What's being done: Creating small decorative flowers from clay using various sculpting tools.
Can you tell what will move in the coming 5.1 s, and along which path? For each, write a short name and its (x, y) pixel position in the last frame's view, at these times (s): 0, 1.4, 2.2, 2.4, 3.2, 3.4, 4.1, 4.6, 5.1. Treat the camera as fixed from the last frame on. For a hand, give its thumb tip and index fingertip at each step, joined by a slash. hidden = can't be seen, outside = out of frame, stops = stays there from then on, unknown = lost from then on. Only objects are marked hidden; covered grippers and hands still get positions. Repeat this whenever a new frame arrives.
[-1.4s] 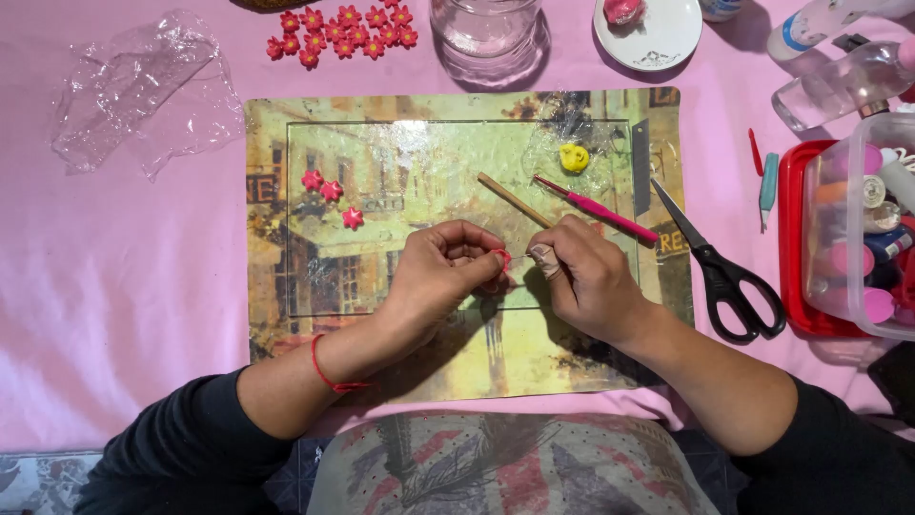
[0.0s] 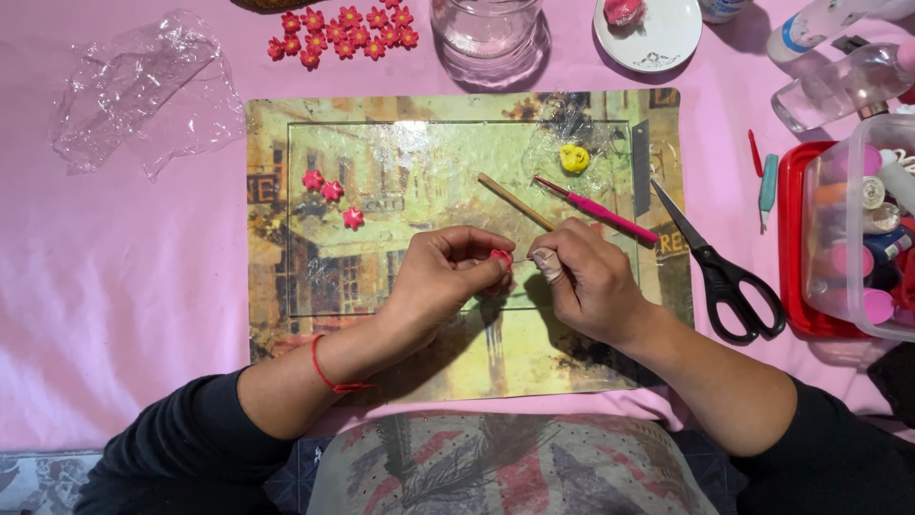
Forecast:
small red clay flower: (502, 260) (503, 267) (503, 260) (502, 260) (503, 263) (504, 260) (510, 253) (501, 245) (497, 242)
needle tool with cream handle: (526, 257) (526, 259) (526, 256) (526, 256) (526, 258) (532, 254) (576, 208) (604, 179) (599, 181)
left hand: (506, 268)/(510, 249) (513, 270)/(509, 252) (516, 271)/(510, 252) (513, 268)/(510, 251) (510, 264)/(506, 248) (507, 263)/(506, 244) (508, 254)/(507, 236) (506, 242)/(502, 229) (504, 234)/(501, 223)
right hand: (540, 248)/(532, 255) (532, 247)/(531, 252) (537, 247)/(531, 251) (539, 246)/(531, 250) (532, 248)/(529, 251) (542, 245)/(537, 249) (581, 212)/(563, 220) (610, 186)/(609, 180) (610, 188)/(609, 181)

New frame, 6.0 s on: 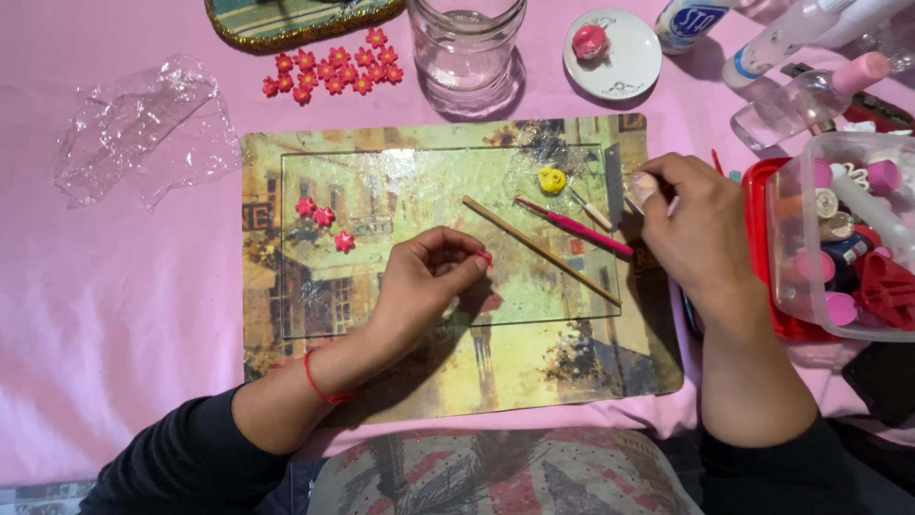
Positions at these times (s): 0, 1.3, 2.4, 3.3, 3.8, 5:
small red clay flower: (485, 260) (485, 262) (483, 268) (480, 265) (478, 256) (462, 236)
long flat metal blade: (615, 183) (615, 183) (615, 183) (652, 151) (575, 151) (491, 213)
left hand: (484, 268)/(483, 256) (489, 262)/(487, 250) (486, 269)/(485, 254) (477, 268)/(478, 256) (479, 256)/(477, 243) (460, 235)/(438, 181)
right hand: (653, 189)/(645, 169) (739, 137)/(763, 91) (627, 177)/(627, 165) (673, 126)/(690, 104) (599, 194)/(591, 146) (551, 226)/(546, 238)

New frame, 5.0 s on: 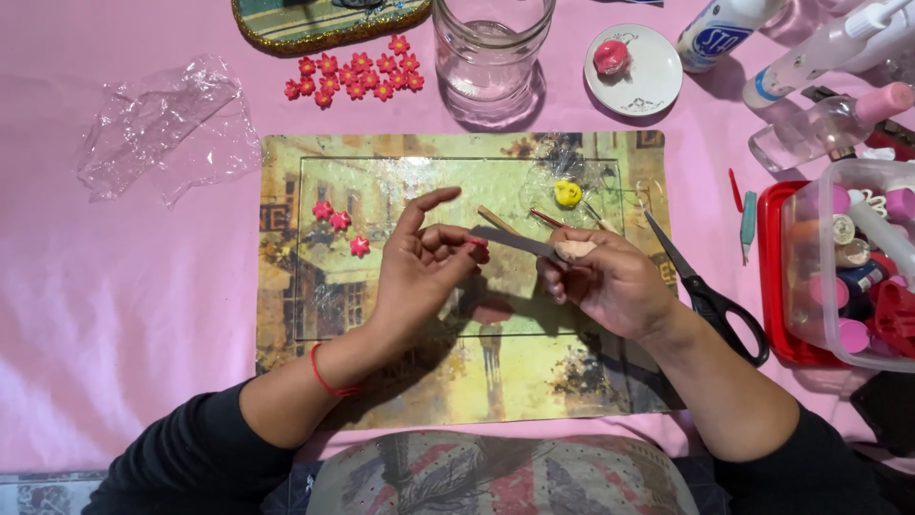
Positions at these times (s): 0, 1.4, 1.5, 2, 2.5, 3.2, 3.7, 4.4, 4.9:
small red clay flower: (478, 249) (503, 278) (499, 276) stops
long flat metal blade: (523, 245) (576, 225) (564, 229) (550, 239) (563, 233) (537, 244) (538, 248) (552, 238) (542, 243)
left hand: (477, 248)/(456, 194) (502, 275)/(497, 256) (501, 272)/(497, 257) (498, 278)/(497, 264) (500, 279)/(500, 266) (493, 267)/(491, 257) (490, 266)/(490, 259) (493, 267)/(491, 257) (495, 273)/(493, 259)
right hand: (566, 243)/(561, 255) (572, 229)/(575, 222) (555, 239)/(565, 226) (539, 253)/(551, 242) (549, 240)/(563, 230) (536, 250)/(556, 240) (536, 253)/(557, 247) (548, 244)/(570, 241) (538, 250)/(559, 243)

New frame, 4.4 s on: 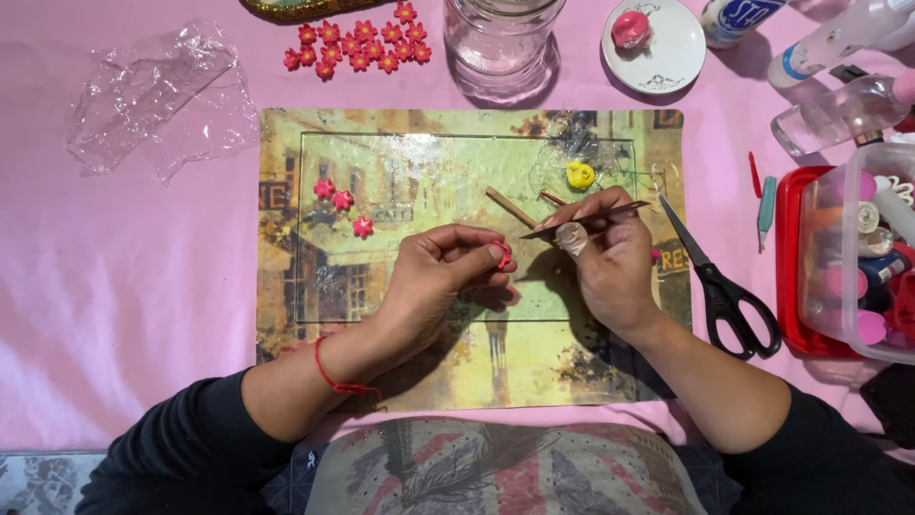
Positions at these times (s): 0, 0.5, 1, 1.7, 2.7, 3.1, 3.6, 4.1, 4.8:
right hand: (562, 228)/(584, 225) (551, 234)/(572, 226) (554, 234)/(575, 227) (547, 238)/(570, 233) (553, 238)/(573, 233) (551, 239)/(571, 234) (548, 241)/(568, 236) (567, 224)/(590, 221) (554, 236)/(574, 229)

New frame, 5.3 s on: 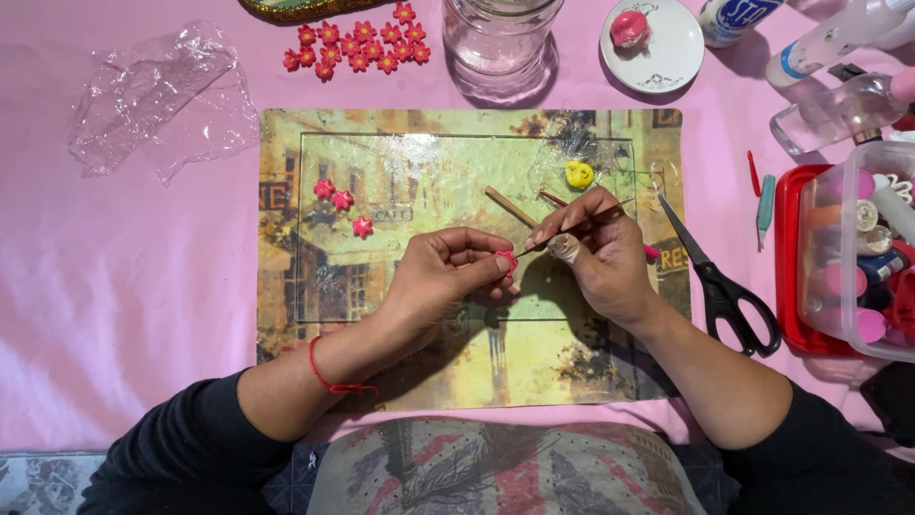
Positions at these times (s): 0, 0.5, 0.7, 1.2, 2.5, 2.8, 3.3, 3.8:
left hand: (508, 264)/(506, 250) (506, 264)/(504, 251) (505, 262)/(502, 249) (509, 262)/(508, 248) (501, 263)/(501, 250) (489, 245)/(501, 246) (512, 264)/(512, 246) (509, 264)/(504, 248)

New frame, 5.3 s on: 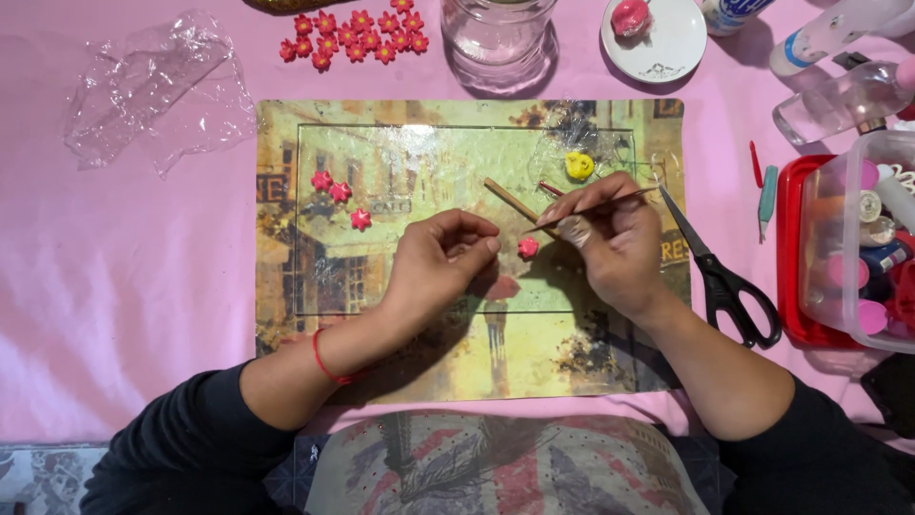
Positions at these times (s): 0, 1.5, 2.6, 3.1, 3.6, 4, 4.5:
long flat metal blade: (590, 209) hidden (681, 186) stops
left hand: (497, 245)/(496, 233) (513, 275)/(511, 265) (529, 259)/(533, 245) (521, 256)/(515, 253) (504, 234)/(503, 242) (516, 243)/(513, 244) (516, 242)/(514, 251)
right hand: (559, 219)/(582, 215) (615, 170)/(609, 161) (535, 245)/(531, 263) (524, 253)/(523, 265) (608, 174)/(605, 195) (592, 171)/(583, 166) (543, 244)/(532, 242)

